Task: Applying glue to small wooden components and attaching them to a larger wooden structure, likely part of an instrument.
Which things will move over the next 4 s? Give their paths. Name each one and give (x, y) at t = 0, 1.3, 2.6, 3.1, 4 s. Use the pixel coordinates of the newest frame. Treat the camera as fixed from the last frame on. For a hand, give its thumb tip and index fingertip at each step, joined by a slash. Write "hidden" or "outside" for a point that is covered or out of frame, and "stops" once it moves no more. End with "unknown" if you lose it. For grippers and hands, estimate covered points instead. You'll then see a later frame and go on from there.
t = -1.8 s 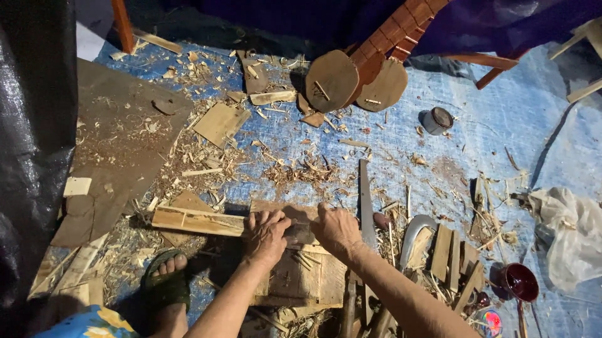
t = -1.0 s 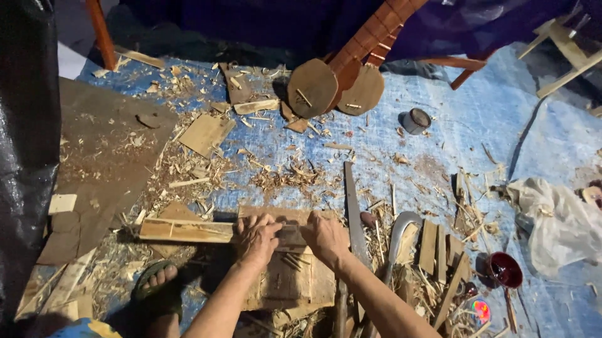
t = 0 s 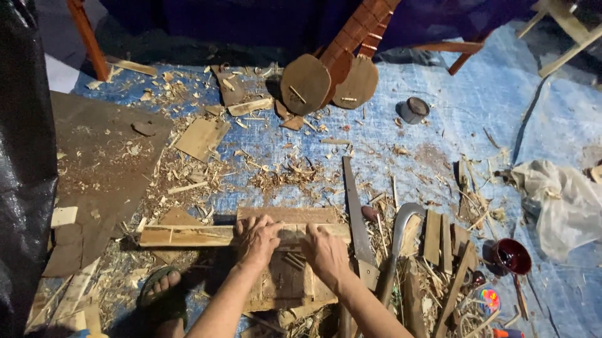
white plastic glue bottle: hidden (315, 246) (308, 237) (313, 253) (327, 252)
right hand: (305, 233)/(310, 228) (309, 245)/(324, 245) (303, 240)/(316, 243) (311, 250)/(316, 247) (340, 241)/(320, 248)

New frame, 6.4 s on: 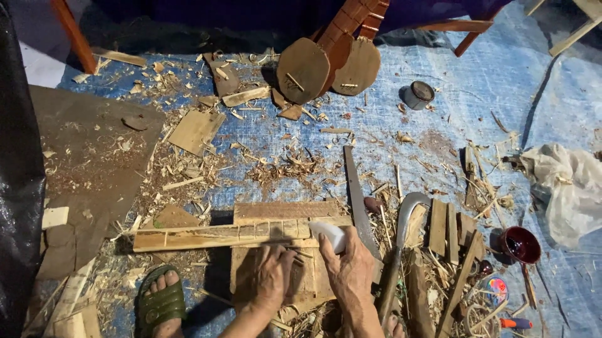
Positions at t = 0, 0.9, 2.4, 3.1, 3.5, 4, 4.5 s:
left hand: (285, 262)/(294, 245) (295, 226)/(293, 220) (295, 219)/(296, 219) (292, 222)/(299, 217) (297, 235)/(302, 216) (292, 227)/(300, 225) (293, 225)/(297, 229)

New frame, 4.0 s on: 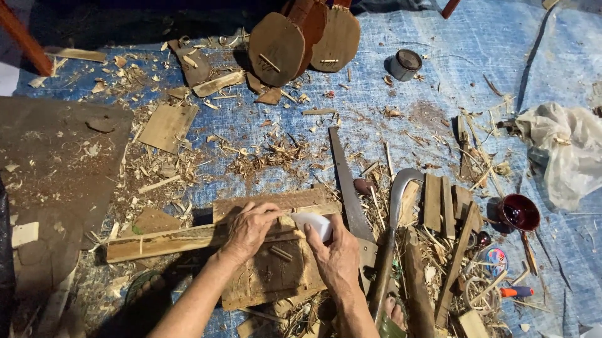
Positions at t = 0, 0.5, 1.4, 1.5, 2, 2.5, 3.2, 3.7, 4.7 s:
white plastic glue bottle: (312, 224) (312, 225) (315, 223) (314, 224) (308, 227) (311, 224) (327, 217) stops
left hand: (274, 219)/(283, 215) (275, 217)/(280, 221) (268, 215)/(282, 212) (268, 217)/(282, 214) (284, 231)/(285, 219) (284, 230)/(280, 222) (270, 212)/(279, 203) (275, 212)/(281, 214) (274, 219)/(280, 219)
right hand: (308, 229)/(321, 223) (306, 228)/(321, 226) (309, 229)/(322, 223) (307, 230)/(320, 222) (301, 233)/(317, 221) (304, 231)/(318, 219) (328, 223)/(334, 220) (333, 220)/(336, 217) (327, 227)/(333, 222)

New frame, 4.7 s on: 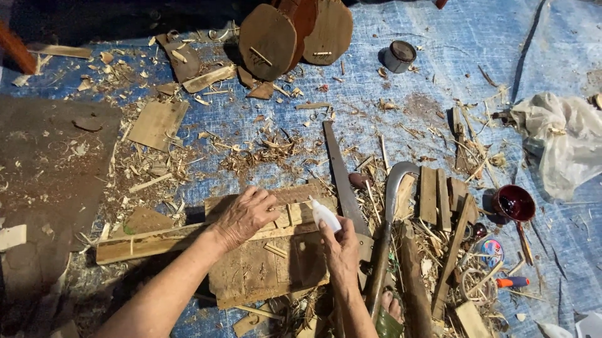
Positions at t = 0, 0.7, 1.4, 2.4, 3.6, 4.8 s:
white plastic glue bottle: (325, 217) (323, 216) (323, 214) (319, 217) (292, 222) (284, 230)
left hand: (269, 218)/(275, 218) (269, 211)/(273, 211) (279, 224)/(279, 214) (277, 230)/(276, 201) (264, 226)/(269, 195) (267, 225)/(270, 197)
right hand: (323, 225)/(329, 220) (321, 225)/(326, 220) (321, 223)/(327, 218) (317, 224)/(322, 219) (290, 226)/(306, 226) (285, 234)/(296, 222)

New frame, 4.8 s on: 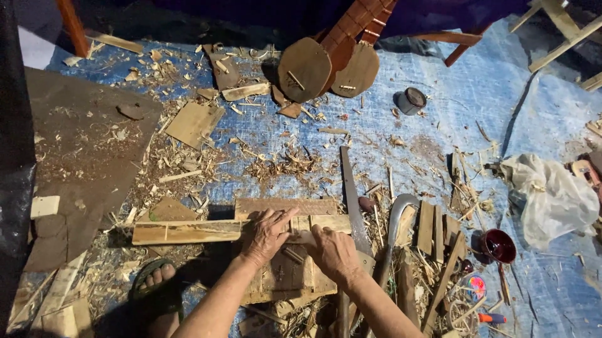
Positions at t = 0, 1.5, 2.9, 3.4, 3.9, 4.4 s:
long wooden instrument neck: (242, 230) (254, 236) (252, 230) stops
white plastic glue bottle: (307, 238) (321, 219) stops
left hand: (287, 233)/(297, 207) (314, 227)/(320, 212) (306, 224)/(315, 206) (301, 223)/(314, 202) (306, 224)/(321, 205) (307, 227)/(321, 208)
right hand: (308, 243)/(318, 233) (319, 230)/(324, 213) (317, 225)/(323, 213) (314, 223)/(319, 211) (312, 221)/(321, 212) (315, 225)/(324, 217)

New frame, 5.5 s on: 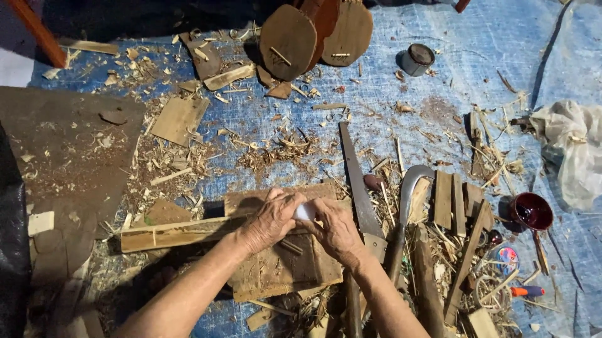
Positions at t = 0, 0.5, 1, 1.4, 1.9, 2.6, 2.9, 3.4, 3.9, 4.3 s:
white plastic glue bottle: (306, 211) (314, 206) (316, 208) (331, 204) (347, 205) stops
left hand: (297, 224)/(305, 201) (300, 213)/(308, 182) (282, 227)/(288, 203) (287, 230)/(292, 207) (292, 232)/(294, 208) (285, 230)/(283, 217) (285, 230)/(282, 214) (295, 231)/(295, 208) (296, 235)/(295, 208) (292, 235)/(290, 205)
right hand: (300, 221)/(310, 213) (309, 218)/(316, 199) (305, 215)/(320, 211) (332, 202)/(337, 205) (355, 204)/(354, 206) stops

